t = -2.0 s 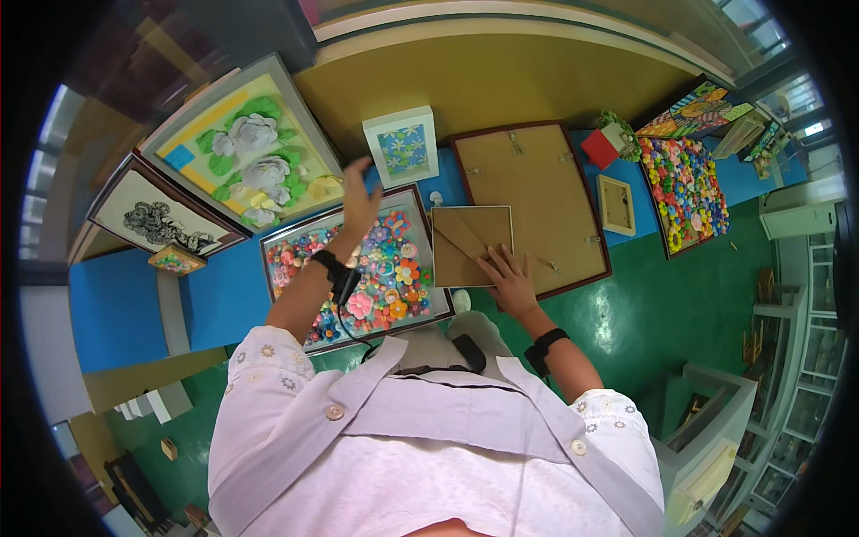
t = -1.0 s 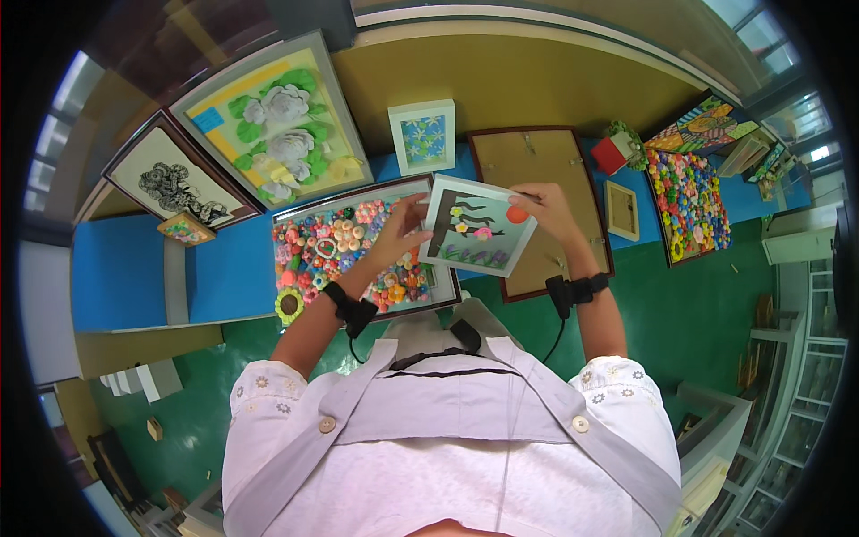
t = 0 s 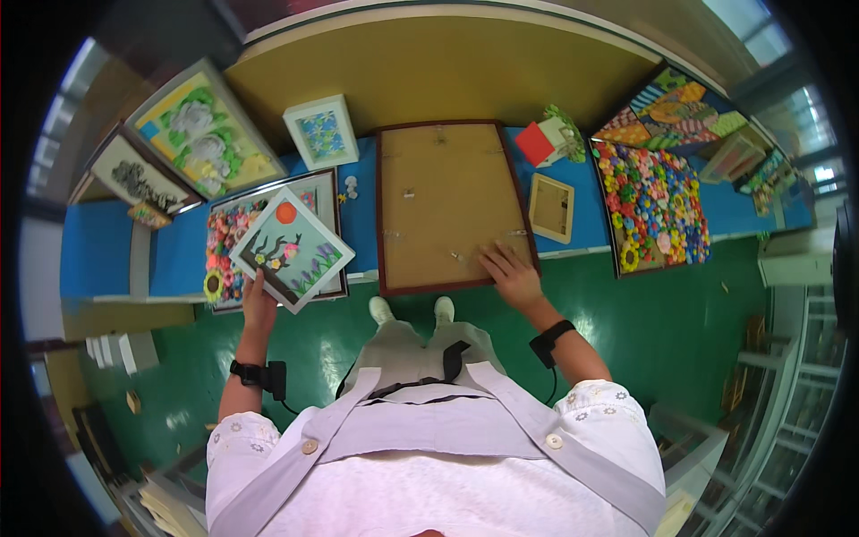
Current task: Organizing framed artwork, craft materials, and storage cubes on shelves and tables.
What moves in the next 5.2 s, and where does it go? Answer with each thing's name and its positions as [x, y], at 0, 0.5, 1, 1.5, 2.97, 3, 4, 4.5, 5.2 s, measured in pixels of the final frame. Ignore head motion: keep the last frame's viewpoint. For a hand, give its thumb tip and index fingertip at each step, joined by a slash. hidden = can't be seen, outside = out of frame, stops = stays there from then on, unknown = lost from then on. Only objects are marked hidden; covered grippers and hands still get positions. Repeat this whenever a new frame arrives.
white frame with branch and red sun picture: [293, 250] [284, 284] [303, 306] [341, 229] [396, 194] stops
large dark red frame with blue floral artwork: [451, 205] [471, 126] [460, 87] [452, 85] stops
model house with red roof: [548, 140] [548, 140] [548, 140] [548, 140] [566, 142] [570, 143] [561, 144] [569, 142] [569, 142]
small pale wooden frame with landscape picture: [552, 208] [552, 208] [552, 208] [552, 208] [552, 208] [552, 208] [552, 208] [556, 212] [522, 167]
left hand: [257, 267]/[262, 257] [252, 305]/[256, 293] [275, 327]/[276, 315] [308, 250]/[307, 245] [328, 222]/[304, 203] [340, 219]/[323, 198] [544, 165]/[541, 136] [506, 216]/[527, 204] [495, 168]/[484, 162]
right hand: [500, 271]/[485, 253] [548, 103]/[569, 91] [501, 10]/outside [469, 53]/[475, 30] [548, 185]/[551, 166] [556, 180]/[559, 160] [544, 172]/[539, 178] [557, 226]/[550, 206] [521, 180]/[523, 170]

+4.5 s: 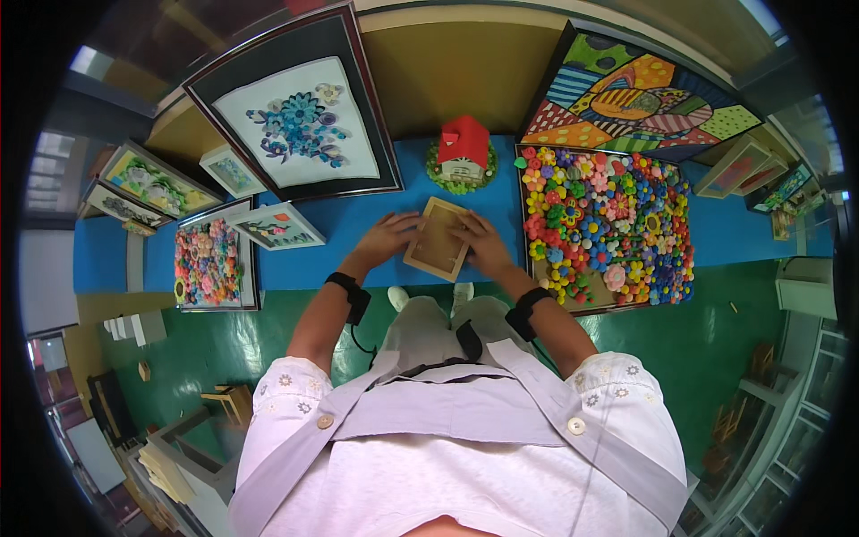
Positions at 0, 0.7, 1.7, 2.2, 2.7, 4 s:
model house with red roof: [462, 154] [462, 154] [462, 154] [462, 154] [461, 151] [483, 187]
small pale wooden frame with landscape picture: [440, 239] [404, 188] [414, 198] [403, 189] [392, 188] [392, 188]
left hand: [400, 237]/[422, 225] [385, 187]/[376, 180] [388, 197]/[383, 183] [373, 190]/[370, 179] [359, 207]/[356, 198] [350, 279]/[353, 272]
right hand: [468, 247]/[455, 225] [429, 194]/[435, 182] [433, 180]/[437, 160] [440, 230]/[441, 200] [464, 203]/[457, 180] [505, 218]/[502, 206]

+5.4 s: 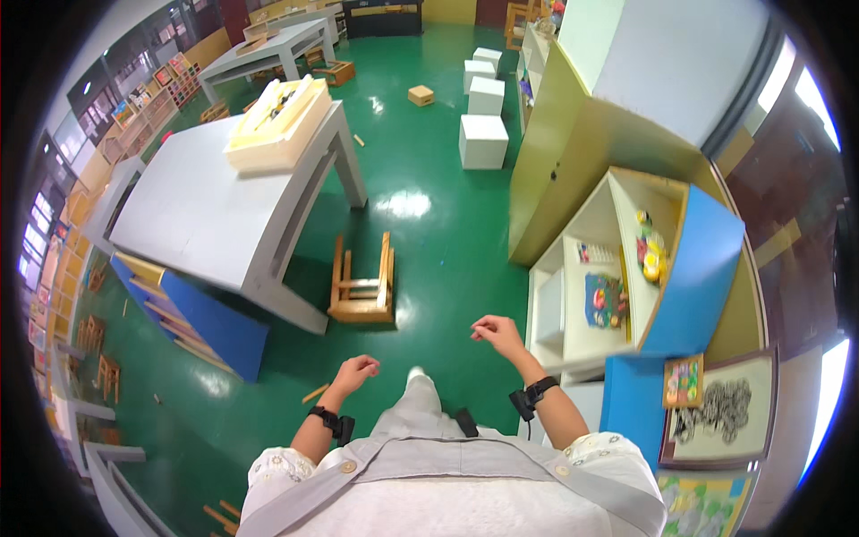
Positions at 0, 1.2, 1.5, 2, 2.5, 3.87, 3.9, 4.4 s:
white storage cube: [483, 141] [483, 141] [483, 141] [481, 134] [522, 97] [550, 108] [550, 108] hidden
left hand: [373, 367]/[375, 367] [435, 136]/[436, 139] [456, 137]/[450, 137] [460, 134]/[455, 136] [499, 93]/[496, 94] [466, 98]/[456, 100] [467, 99]/[455, 102] [474, 85]/[466, 84]
right hand: [478, 328]/[476, 329] [499, 122]/[500, 125] [513, 148]/[519, 153] [505, 144]/[510, 149] [544, 110]/[551, 117] [502, 109]/[508, 114] [500, 110]/[507, 116] [500, 99]/[507, 100]

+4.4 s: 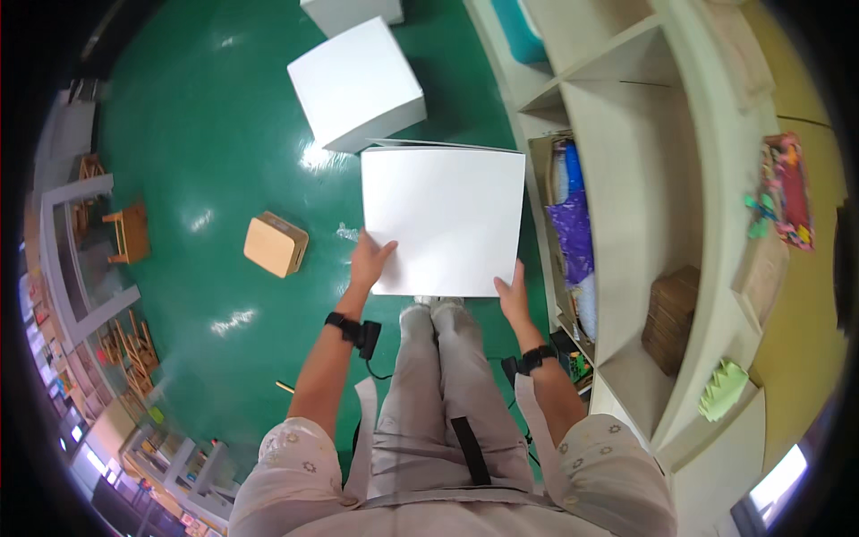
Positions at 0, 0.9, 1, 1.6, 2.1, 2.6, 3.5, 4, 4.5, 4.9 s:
white storage cube: [443, 220] [629, 202] [605, 172] [634, 123] [634, 123] [634, 123] hidden hidden hidden hidden
white storage cube: [356, 85] [356, 85] [356, 85] [356, 85] [356, 85] [376, 68] outside [553, 12] stops
left hand: [395, 242]/[364, 225] [562, 97]/[529, 57] [530, 119]/[499, 103] [557, 142]/[562, 140] [308, 135]/[282, 143] [332, 105]/[313, 102] outside outside outside [298, 4]/[285, 13]
right hand: [495, 275]/[513, 254] [606, 295]/[609, 291] [615, 279]/[619, 280] [585, 227]/[573, 227] [442, 99]/[453, 92] [439, 105]/[453, 83] [466, 32]/[507, 54] [582, 65]/[584, 92] [543, 23]/[545, 27] outside

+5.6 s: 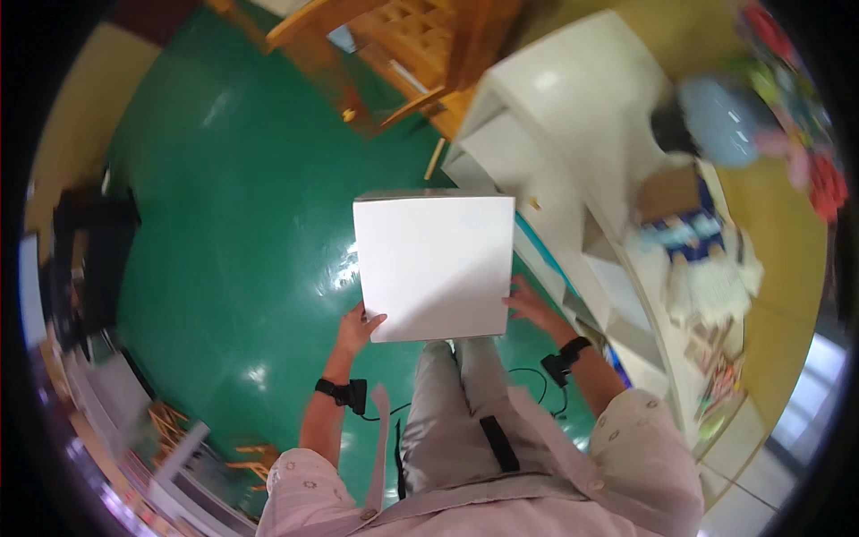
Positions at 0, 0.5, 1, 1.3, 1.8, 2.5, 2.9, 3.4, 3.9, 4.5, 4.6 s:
white storage cube: [435, 266] [524, 263] [536, 226] [532, 212] hidden hidden hidden hidden hidden hidden hidden
wooden frame with red paper cutting: [707, 276] [707, 276] [707, 276] [707, 276] [707, 276] [707, 276] [709, 277] [738, 321] [770, 320] [779, 291] [780, 291]
wooden frame with round red paper cutting: [714, 325] [714, 325] [714, 325] [714, 325] [714, 325] [714, 325] [713, 324] [738, 362] [755, 384] [763, 333] [763, 332]
left hand: [387, 314]/[372, 298] [433, 272]/[421, 260] [485, 182]/[479, 174] [488, 136]/[474, 141] [500, 152]/[501, 164] [631, 318]/[630, 313] [664, 320]/[678, 312] [699, 339]/[710, 334] [763, 309]/[779, 304] [784, 256]/[799, 259] [785, 254]/[799, 257]
right hand: [501, 295]/[506, 273] [568, 323]/[578, 312] [580, 272]/[590, 267] [586, 262]/[574, 263] [590, 278]/[579, 271] [671, 404]/[672, 395] [673, 356]/[686, 349] [710, 387]/[720, 382] [748, 382]/[762, 380] [772, 328]/[785, 324] [772, 326]/[785, 322]

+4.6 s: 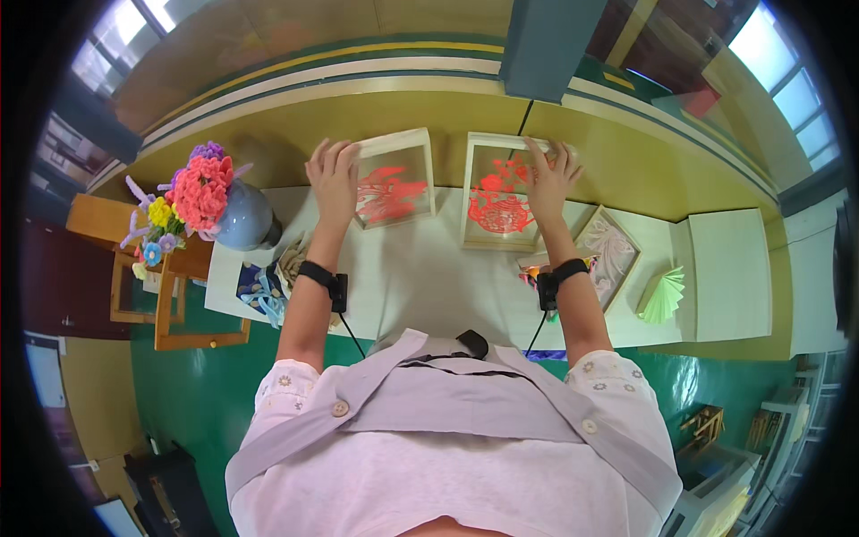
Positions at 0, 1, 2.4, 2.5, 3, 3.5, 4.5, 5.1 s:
wooden frame with red paper cutting: [392, 180] [391, 174] [368, 174] stops
wooden frame with round red paper cutting: [505, 192] [512, 189] [483, 189] stops
wooden frame with fan-like paper cutting: [607, 256] [607, 256] [607, 256] [607, 256] [607, 256] [607, 256] [568, 238] [599, 192]
paper flower bouquet with blue dotted base: [279, 275] hidden [317, 226] [330, 236] [395, 274] [415, 279] [372, 273] [403, 294]
left hand: [358, 159]/[364, 135] [346, 180]/[347, 142] [314, 246]/[304, 223] [320, 248]/[311, 227] [348, 285]/[346, 264] [401, 278]/[403, 261] [371, 297]/[368, 285] [403, 329]/[397, 318]
right hand: [531, 162]/[530, 137] [540, 174]/[550, 137] [428, 312]/[425, 303] [448, 317]/[444, 309] [477, 327]/[473, 320] [536, 325]/[540, 316] [592, 288]/[601, 272] [663, 192]/[673, 173]

